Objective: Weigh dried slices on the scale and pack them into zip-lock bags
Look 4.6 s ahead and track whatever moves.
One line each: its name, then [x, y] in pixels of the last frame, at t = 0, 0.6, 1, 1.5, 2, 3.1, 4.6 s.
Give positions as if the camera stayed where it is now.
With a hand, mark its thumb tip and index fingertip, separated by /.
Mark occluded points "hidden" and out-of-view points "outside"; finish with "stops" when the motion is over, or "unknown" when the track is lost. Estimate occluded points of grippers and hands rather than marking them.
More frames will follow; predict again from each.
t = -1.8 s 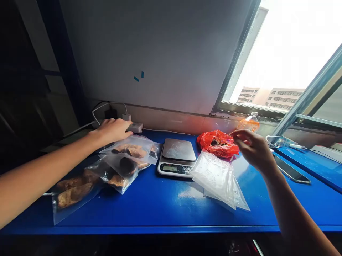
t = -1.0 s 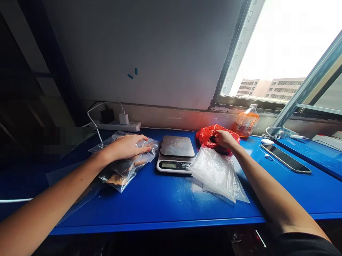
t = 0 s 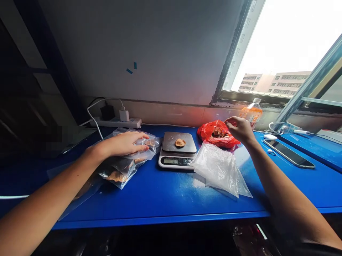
left hand: [150, 148]/[150, 140] [150, 148]/[150, 141] [151, 149]/[151, 142] [151, 148]/[151, 141] [145, 144]/[142, 133] [154, 143]/[154, 137] [155, 149]/[157, 144]
right hand: [226, 124]/[223, 124] [215, 132]/[217, 134] [212, 124]/[212, 125] [200, 128]/[197, 125] [228, 131]/[224, 129] [231, 139]/[229, 138] [215, 132]/[212, 131]

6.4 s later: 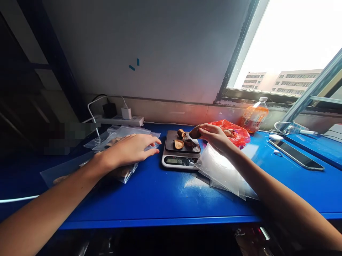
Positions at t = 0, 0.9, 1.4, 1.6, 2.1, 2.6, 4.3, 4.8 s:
red plastic bag: [231, 134] [231, 134] [231, 134] [231, 134] [231, 134] [231, 134] hidden [223, 126]
dark brown dried slice: [190, 144] [190, 144] [190, 144] [190, 144] [190, 140] [225, 133] hidden hidden
large dark dried slice: [195, 132] [228, 131] hidden hidden hidden hidden hidden hidden
left hand: [158, 150]/[161, 143] [159, 150]/[162, 143] [159, 151]/[162, 144] [159, 151]/[162, 145] [159, 151]/[161, 144] [159, 151]/[162, 144] [203, 137]/[203, 138] [210, 135]/[211, 134]
right hand: [199, 130]/[196, 132] [229, 129]/[229, 130] [218, 129]/[217, 130] [193, 142]/[195, 137] [189, 144]/[192, 144] [227, 132]/[229, 134] unknown

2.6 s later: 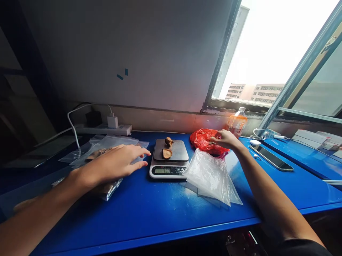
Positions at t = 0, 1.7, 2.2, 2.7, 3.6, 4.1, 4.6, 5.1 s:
red plastic bag: [208, 142] hidden [210, 138] [208, 136] [206, 135] [206, 136] [211, 138] [211, 138]
oval tan dried slice: hidden hidden hidden hidden hidden hidden [207, 141] [183, 146]
left hand: [147, 162]/[151, 155] [191, 146]/[191, 146] [198, 143]/[200, 142] [205, 135]/[198, 135] [191, 127]/[189, 131] [192, 128]/[189, 132] [191, 126]/[188, 131] [188, 124]/[185, 126]

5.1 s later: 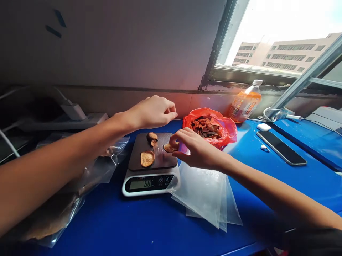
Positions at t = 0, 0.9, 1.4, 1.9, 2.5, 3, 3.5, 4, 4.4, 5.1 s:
oval tan dried slice: [170, 148] [164, 154] stops
clear zip-lock bag: [200, 186] [200, 186] [200, 186] [200, 186] [200, 186] [173, 227] outside outside outside outside
left hand: [177, 116]/[173, 117] [128, 151]/[133, 148] [123, 163]/[128, 157] [116, 158]/[123, 155] [115, 161]/[122, 157] [102, 173]/[116, 169] [133, 200]/[140, 193] [139, 213]/[139, 215] [139, 206]/[141, 206] [140, 216]/[143, 215]
right hand: [173, 156]/[172, 149] [197, 164]/[196, 151] [212, 119]/[212, 121] [201, 152]/[202, 152] [201, 155]/[195, 155] [186, 172]/[182, 168] [139, 209]/[145, 180] [151, 198]/[153, 187] [136, 223]/[149, 197] [143, 242]/[148, 222]

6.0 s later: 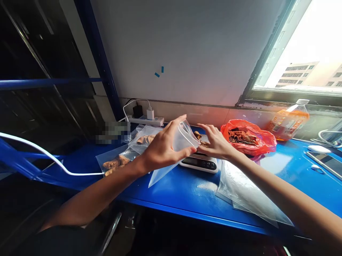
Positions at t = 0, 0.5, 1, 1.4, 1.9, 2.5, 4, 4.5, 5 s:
curled dark dried slice: [198, 135] [202, 133] [207, 130] [185, 130] hidden hidden hidden hidden hidden
clear zip-lock bag: [174, 151] [171, 152] [177, 153] [177, 159] [181, 159] [192, 163] [165, 132] [138, 133] [145, 137]
left hand: [194, 151]/[187, 118] [190, 142]/[183, 119] [193, 146]/[183, 122] [195, 146]/[179, 122] [193, 144]/[179, 121] [185, 135]/[181, 131] [149, 115]/[132, 111] [140, 103]/[137, 102] [159, 127]/[159, 121]
right hand: [194, 147]/[196, 128] [186, 148]/[193, 147] [209, 117]/[209, 125] [183, 116]/[184, 124] [197, 138]/[200, 146] [208, 138]/[209, 132] [239, 128]/[237, 122] [244, 131]/[242, 131] unknown

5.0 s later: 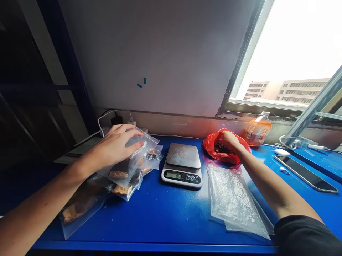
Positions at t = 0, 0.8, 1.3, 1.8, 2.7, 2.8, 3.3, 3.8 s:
clear zip-lock bag: [124, 158] [123, 151] stops
left hand: [142, 142]/[143, 136] [164, 173]/[163, 154] [161, 177]/[163, 173] [158, 172]/[165, 164] [159, 167]/[163, 157] stops

